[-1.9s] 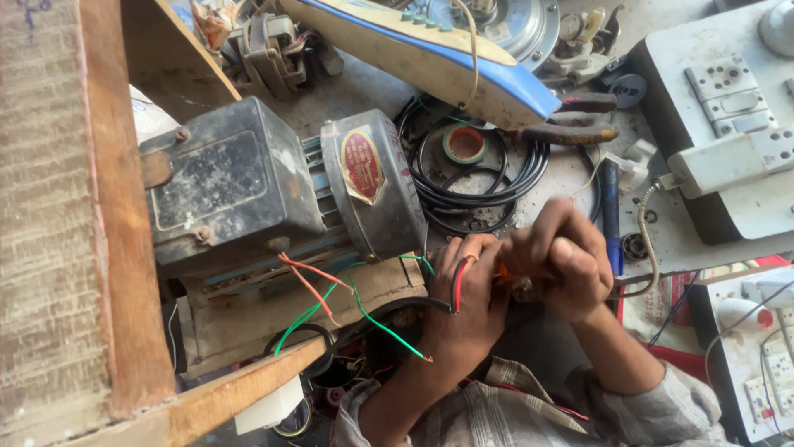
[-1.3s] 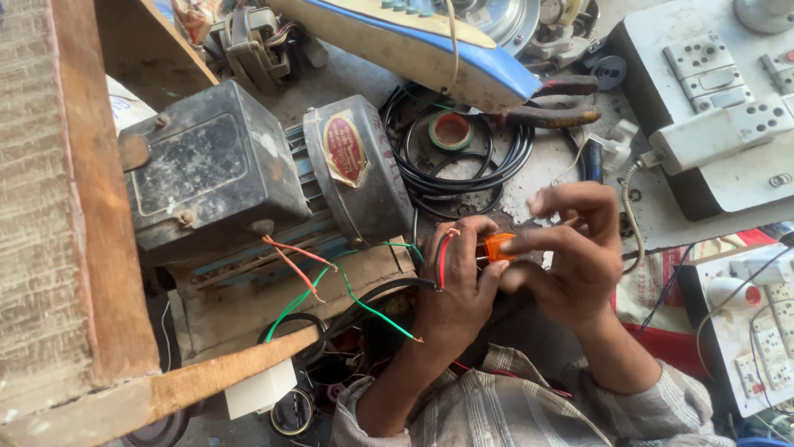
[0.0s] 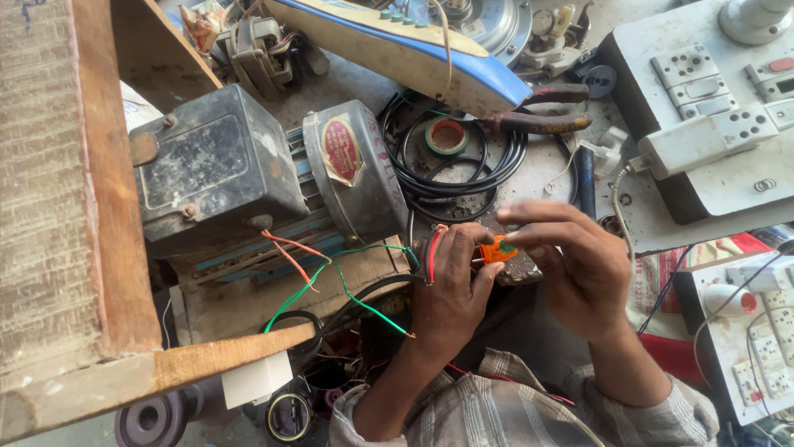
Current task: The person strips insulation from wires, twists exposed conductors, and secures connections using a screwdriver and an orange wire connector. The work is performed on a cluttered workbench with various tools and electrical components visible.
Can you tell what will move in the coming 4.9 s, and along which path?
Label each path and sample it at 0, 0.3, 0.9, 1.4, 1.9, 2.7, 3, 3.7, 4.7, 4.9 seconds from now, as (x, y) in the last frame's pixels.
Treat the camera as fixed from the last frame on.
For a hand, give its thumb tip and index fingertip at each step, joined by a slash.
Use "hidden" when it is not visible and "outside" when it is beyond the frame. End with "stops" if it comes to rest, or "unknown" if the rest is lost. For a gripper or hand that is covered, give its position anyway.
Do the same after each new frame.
green-handled screwdriver: (506, 247) (505, 248) (503, 249) (503, 244) hidden hidden hidden hidden hidden (606, 284)
orange plug casing half: (496, 251) (493, 249) (493, 248) (489, 247) (488, 236) (519, 191) (520, 192) stops
black two-core plug cable: hidden hidden hidden (563, 160) (536, 238) (533, 238) (533, 237) (522, 242) (530, 236) (536, 234)
left hand: (499, 260)/(486, 236) (492, 262)/(483, 242) (496, 260)/(482, 241) (493, 256)/(480, 243) (482, 248)/(471, 233) (485, 248)/(469, 224) (482, 248)/(469, 213) (483, 248)/(473, 214) (474, 230)/(493, 216) (480, 228)/(501, 223)
right hand: (530, 249)/(517, 240) (520, 264)/(515, 252) (523, 271)/(514, 257) (530, 253)/(518, 250) (561, 224)/(530, 213) (528, 208)/(539, 193) (533, 205)/(541, 190) (532, 245)/(529, 235) (559, 243)/(540, 221) (613, 256)/(607, 237)

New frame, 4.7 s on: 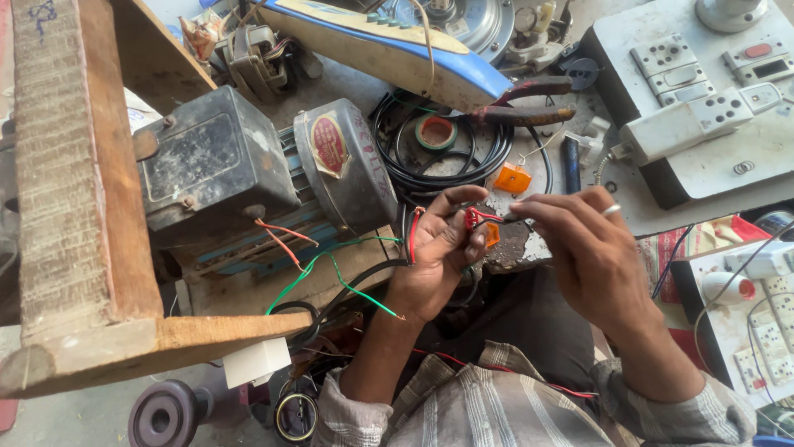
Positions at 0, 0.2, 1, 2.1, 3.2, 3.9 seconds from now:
green-handled screwdriver: hidden (584, 260) (537, 248) (547, 236) (555, 263) (537, 253)
red plug pin holder: (473, 219) (471, 220) (476, 226) (499, 247) (489, 239) hidden
black two-core plug cable: (511, 219) (518, 217) (522, 215) (538, 180) stops
left hand: (459, 217)/(476, 203) (465, 215)/(485, 209) (469, 229)/(481, 220) (474, 249)/(495, 232) (478, 235)/(477, 227) (483, 245)/(476, 241)
right hand: (538, 223)/(518, 203) (590, 233)/(583, 215) (537, 258)/(552, 249) (506, 252)/(510, 235) (498, 252)/(505, 233) (492, 258)/(496, 240)

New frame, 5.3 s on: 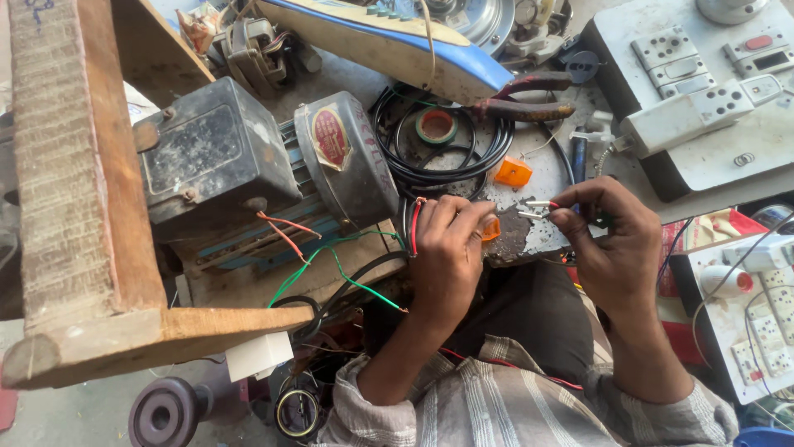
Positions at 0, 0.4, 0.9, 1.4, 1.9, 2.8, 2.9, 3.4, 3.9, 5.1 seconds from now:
green-handled screwdriver: (600, 220) (601, 224) (605, 225) (597, 231) (539, 240) (543, 262) (547, 259) (537, 250) stops
orange plug casing half: (489, 228) (491, 231) (502, 215) (507, 192) stops
metal plug pin: (537, 202) (536, 205) (544, 207) (540, 209) (496, 222) (503, 235) (498, 231) (487, 220) stops
metal plug pin: (530, 215) (528, 216) (535, 218) (526, 218) (475, 224) (457, 219) (457, 221) (456, 217) hidden (461, 223)
black two-core plug cable: (568, 168) (570, 165) (571, 165) (568, 174) (548, 183) (529, 199) stops
left hand: (486, 222)/(487, 208) (483, 228)/(490, 205) (499, 223)/(494, 190) (487, 208)/(482, 190) (489, 233)/(499, 222) (476, 222)/(488, 223) (475, 222)/(487, 225) (474, 220)/(485, 224) (478, 224)/(485, 225) (485, 229)/(488, 230)
right hand: (553, 211)/(561, 204) (553, 215)/(560, 207) (559, 216)/(568, 207) (550, 218)/(563, 215) (505, 231)/(506, 226) (525, 271)/(527, 241) (521, 254)/(523, 230) (515, 248)/(529, 231) (513, 245)/(528, 232) (514, 256)/(519, 219)

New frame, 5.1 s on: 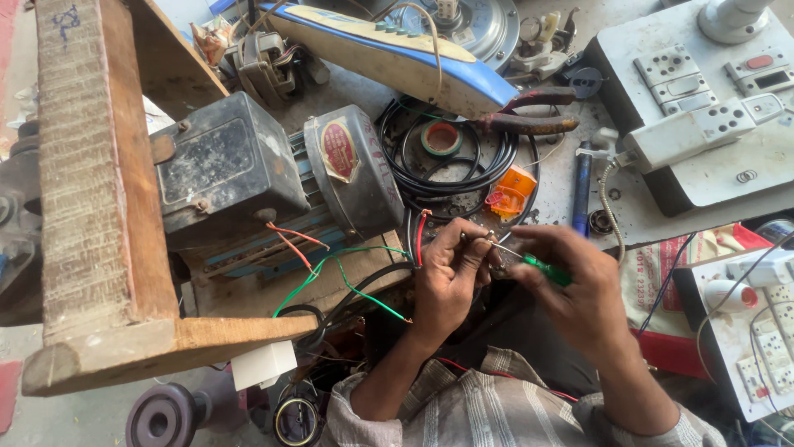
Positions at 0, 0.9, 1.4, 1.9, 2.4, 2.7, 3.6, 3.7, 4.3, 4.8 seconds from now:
green-handled screwdriver: (541, 266) (554, 262) (544, 258) (539, 262) (534, 221) (540, 238) (537, 224) (560, 214) (582, 203) (554, 244)
metal plug pin: (491, 236) hidden hidden hidden (497, 231) (491, 233) (494, 232) (499, 229) (525, 217) (549, 207)
black two-core plug cable: (527, 211) (535, 209) (529, 207) (525, 209) (535, 171) (537, 185) (537, 178) (516, 233) (528, 219) (528, 218)
left hand: (487, 242)/(490, 242) (502, 252)/(500, 255) (502, 247)/(501, 251) (500, 247)/(498, 252) (485, 242)/(495, 242) (486, 242)/(484, 237) (488, 243)/(487, 238) (494, 245)/(493, 242) (473, 238)/(469, 228) (466, 237)/(490, 237)
right hand: (515, 269)/(520, 232) (513, 264)/(511, 242) (522, 234)/(526, 233) (519, 238)/(521, 235) (505, 214)/(503, 223) (502, 227)/(511, 229) (502, 225)/(499, 229) (530, 196)/(521, 200) (550, 205)/(576, 198) (547, 251)/(537, 224)

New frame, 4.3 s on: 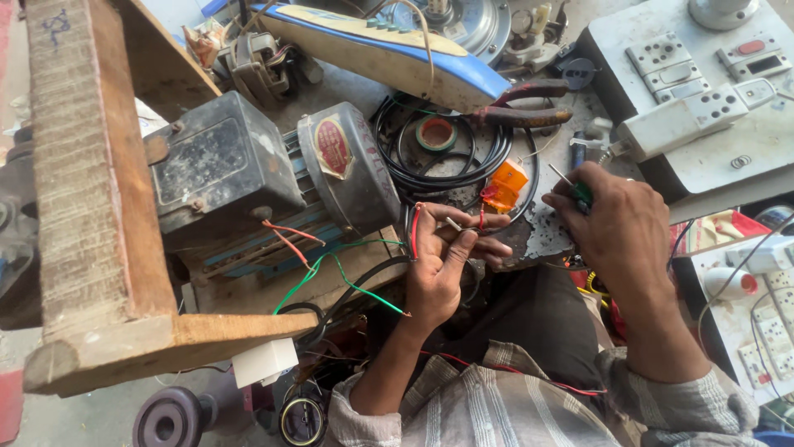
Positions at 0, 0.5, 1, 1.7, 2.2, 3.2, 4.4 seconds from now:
green-handled screwdriver: (578, 191) (550, 232) (523, 244) (516, 244) (539, 257) (531, 234) (572, 192)
metal plug pin: (521, 207) (544, 195) (544, 195) (544, 195) (544, 195) hidden hidden
metal plug pin: (454, 223) (464, 225) (467, 226) (468, 229) (471, 230) hidden hidden
black two-core plug cable: (524, 209) (523, 207) (524, 205) (522, 207) (523, 203) (532, 172) (522, 201)
left hand: (469, 229)/(465, 219) (462, 228)/(486, 228) (461, 226)/(486, 230) (467, 229)/(486, 234) (471, 229)/(490, 232) (484, 237)/(492, 238) (470, 233)/(489, 225)
right hand: (546, 195)/(572, 187) (544, 240)/(532, 213) (515, 250)/(516, 225) (515, 245)/(511, 235) (511, 249)/(517, 236) (500, 247)/(502, 218) (556, 195)/(552, 170)

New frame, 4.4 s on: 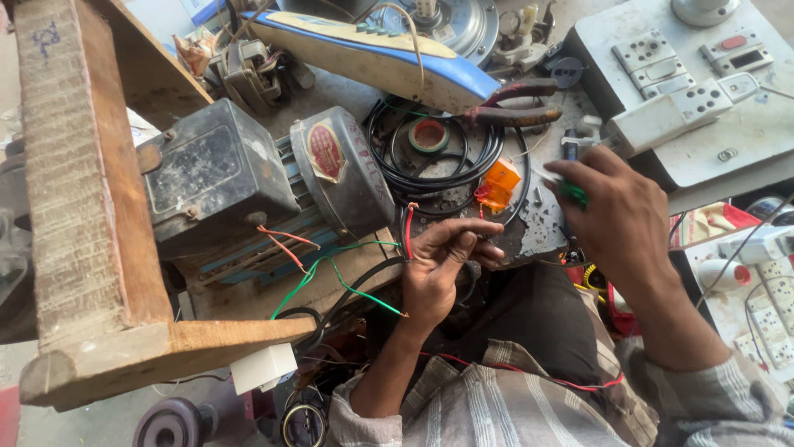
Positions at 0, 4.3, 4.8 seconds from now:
black two-core plug cable: (520, 201) (598, 92) (607, 92)
left hand: (469, 234)/(488, 225) (403, 350)/(399, 339) (399, 351)/(394, 339)
right hand: (553, 194)/(549, 170) (685, 44)/(686, 41) unknown

